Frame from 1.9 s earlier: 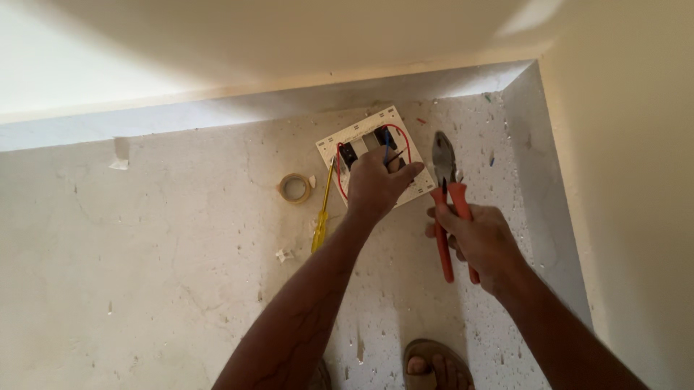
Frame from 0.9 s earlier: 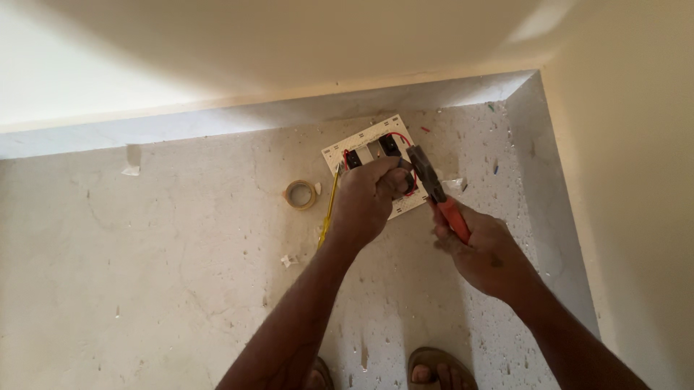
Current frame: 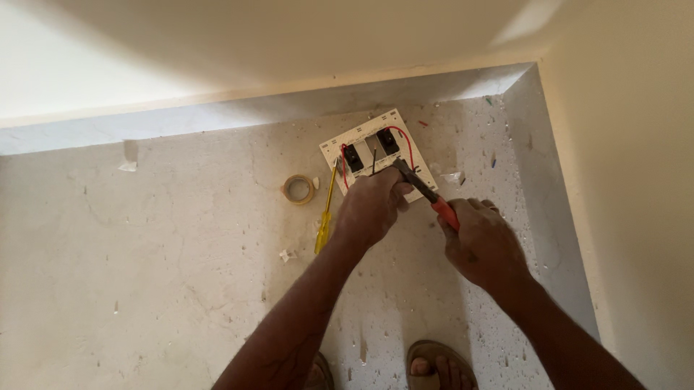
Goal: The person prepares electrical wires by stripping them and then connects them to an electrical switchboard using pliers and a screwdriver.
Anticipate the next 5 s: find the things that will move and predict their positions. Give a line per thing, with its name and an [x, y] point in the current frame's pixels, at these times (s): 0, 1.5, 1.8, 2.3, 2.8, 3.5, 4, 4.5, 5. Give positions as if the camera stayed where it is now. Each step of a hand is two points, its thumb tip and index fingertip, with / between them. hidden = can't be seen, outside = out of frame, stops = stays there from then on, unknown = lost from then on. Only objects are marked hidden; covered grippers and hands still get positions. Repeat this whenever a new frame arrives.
red-handled pliers: [434, 200] [425, 198] [424, 204] [424, 209] [426, 204] [475, 191] [477, 202] [441, 222] [441, 222]
white switchboard panel: [377, 164] [377, 164] [377, 164] [377, 164] [377, 164] [377, 164] [390, 159] [318, 165] hidden
left hand: [406, 185]/[404, 189] [419, 199]/[381, 199] [420, 200]/[382, 200] [423, 211]/[378, 200] [420, 204]/[380, 200] [379, 159]/[368, 167] [368, 180]/[378, 161] outside unknown
right hand: [445, 221]/[451, 216] [422, 219]/[429, 235] [419, 220]/[413, 231] [416, 227]/[416, 239] [423, 230]/[427, 251] [464, 210]/[475, 223] [458, 221]/[498, 198] unknown

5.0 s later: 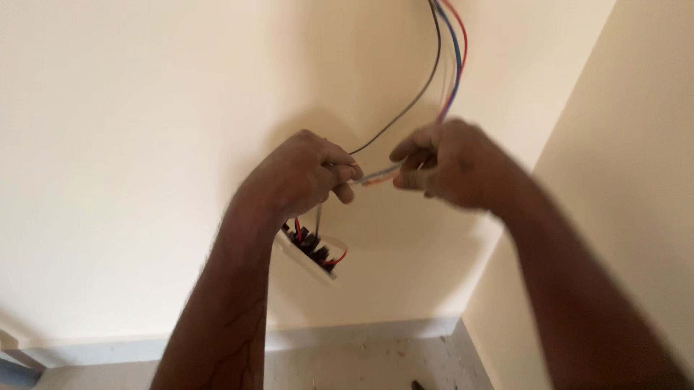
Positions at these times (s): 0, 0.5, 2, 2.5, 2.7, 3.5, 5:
white switchboard panel: [307, 251] [334, 268] [335, 283] [368, 254] [337, 275] [343, 284] [337, 296]
green wire: [442, 119] [463, 118] [407, 186] [395, 157] [398, 162] [376, 161] [377, 181]
left hand: [353, 171]/[353, 179] [363, 172]/[360, 176] [384, 203]/[387, 207] [393, 191]/[396, 190] [393, 196]/[395, 196] [384, 217]/[390, 218] [371, 241]/[384, 241]
right hand: [394, 180]/[394, 159] [397, 180]/[402, 176] [427, 197]/[426, 170] [407, 216]/[404, 209] [412, 202]/[413, 195] [405, 210]/[403, 203] [394, 242]/[393, 232]

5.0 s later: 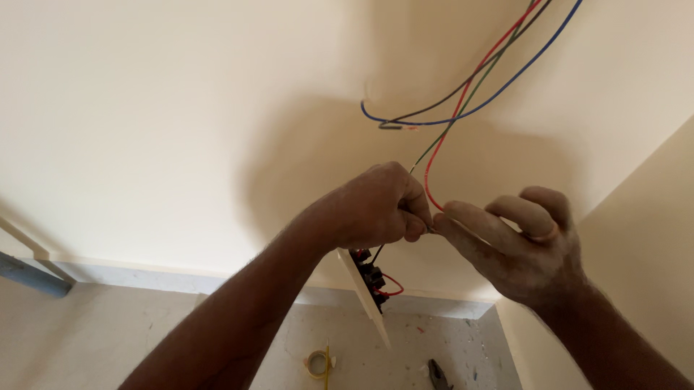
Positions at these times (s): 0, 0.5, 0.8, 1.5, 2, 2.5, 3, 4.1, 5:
white switchboard panel: [364, 281] [370, 291] [383, 279] [384, 278] [367, 274] [382, 271] [379, 283] [388, 269] [380, 263]
green wire: [419, 161] [420, 171] [414, 170] [415, 167] [413, 164] [413, 157] [420, 163] [419, 154] [401, 167]
left hand: [410, 227]/[423, 229] [412, 238]/[420, 236] [407, 230]/[416, 229] [414, 227]/[417, 227] [420, 225]/[419, 225] [417, 215]/[418, 216] [420, 224]/[422, 223] [425, 203]/[426, 202] [338, 239]/[369, 259]
right hand: [437, 232]/[442, 221] [439, 245]/[444, 244] [427, 247]/[430, 245] [440, 224]/[436, 252] [440, 233]/[447, 218] [438, 230]/[436, 227] [440, 222]/[451, 228] [420, 280]/[422, 273] [386, 357]/[368, 355]

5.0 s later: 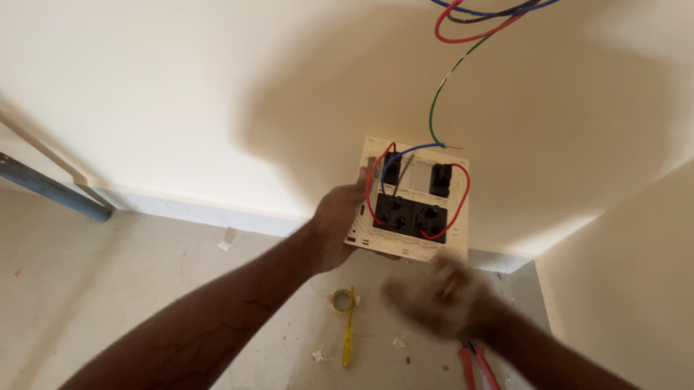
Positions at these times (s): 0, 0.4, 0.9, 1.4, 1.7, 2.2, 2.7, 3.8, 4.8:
white switchboard panel: [412, 199] [428, 197] [427, 190] [427, 185] [429, 186] [425, 183] [413, 183] [403, 178] [402, 178]
yellow screwdriver: [349, 329] [349, 329] [359, 277] [535, 181] [532, 185] [530, 181] [538, 176] [505, 210] [507, 207]
left hand: [366, 170]/[400, 194] [380, 170]/[413, 192] [389, 182]/[405, 193] [394, 175]/[407, 193] [394, 176]/[409, 190] [391, 172]/[406, 189] [375, 172]/[397, 188] [370, 173]/[389, 186] [368, 172]/[388, 186]
right hand: [411, 295]/[392, 291] [357, 357]/[355, 349] [364, 302]/[365, 281] [519, 194]/[573, 153] [522, 194]/[579, 153] [520, 187]/[575, 150] [524, 168]/[587, 142] [489, 220]/[501, 213] [493, 211]/[501, 206]

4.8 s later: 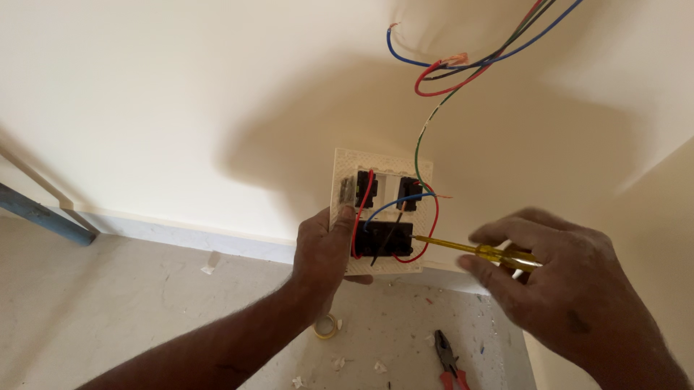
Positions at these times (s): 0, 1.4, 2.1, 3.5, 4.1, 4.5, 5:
white switchboard panel: [382, 212] [396, 218] [423, 228] [431, 239] stops
yellow screwdriver: [478, 251] [566, 225] [530, 227] [534, 253] [589, 246] [539, 246] [529, 248]
green wire: [433, 114] [433, 114] [496, 147] [493, 148] [518, 150] [516, 165] [516, 170]
left hand: [348, 206]/[369, 219] [367, 205]/[384, 221] [391, 202]/[401, 223] [433, 246]/[434, 223] [432, 257]/[431, 228] [430, 257]/[434, 222] [430, 261]/[439, 223]
right hand: [468, 252]/[477, 245] [493, 211]/[495, 198] [469, 250]/[473, 251] [476, 248]/[454, 223] [539, 223]/[509, 240] [466, 250]/[465, 244] [457, 247]/[453, 242]

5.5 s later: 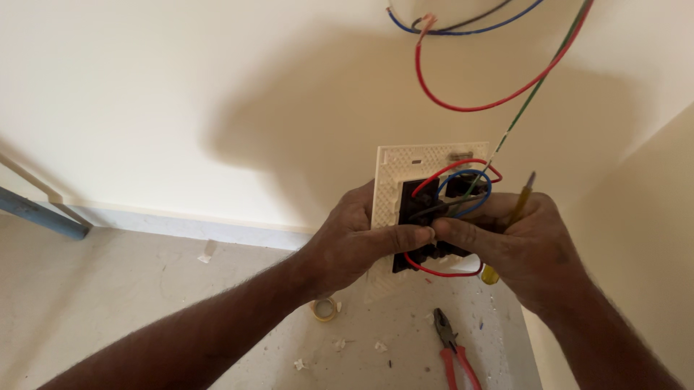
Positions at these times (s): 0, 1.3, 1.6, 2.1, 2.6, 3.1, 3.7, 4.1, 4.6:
white switchboard panel: [430, 218] [397, 188] [379, 178] [332, 141] [337, 138] [337, 138] [351, 150] [345, 149] [342, 144]
yellow screwdriver: [513, 221] [476, 220] [529, 192] [456, 198] [459, 209] [457, 209] [459, 205] [466, 210] [448, 209]
green wire: [502, 142] [447, 105] [422, 102] [378, 68] [387, 68] [389, 69] [405, 87] [399, 82] [398, 78]
left hand: [424, 233]/[434, 193] [415, 197]/[406, 194] [396, 178]/[387, 171] [355, 146]/[345, 135] [360, 145]/[349, 137] [361, 147]/[351, 139] [370, 162]/[362, 150] [367, 158]/[360, 146] [365, 155]/[358, 142]
right hand: [447, 227]/[440, 218] [436, 233]/[421, 222] [513, 199]/[517, 150] [455, 218]/[445, 188] [458, 219]/[463, 204] [453, 223]/[459, 208] [455, 219]/[464, 209] [464, 224]/[474, 212] [457, 215]/[467, 210]

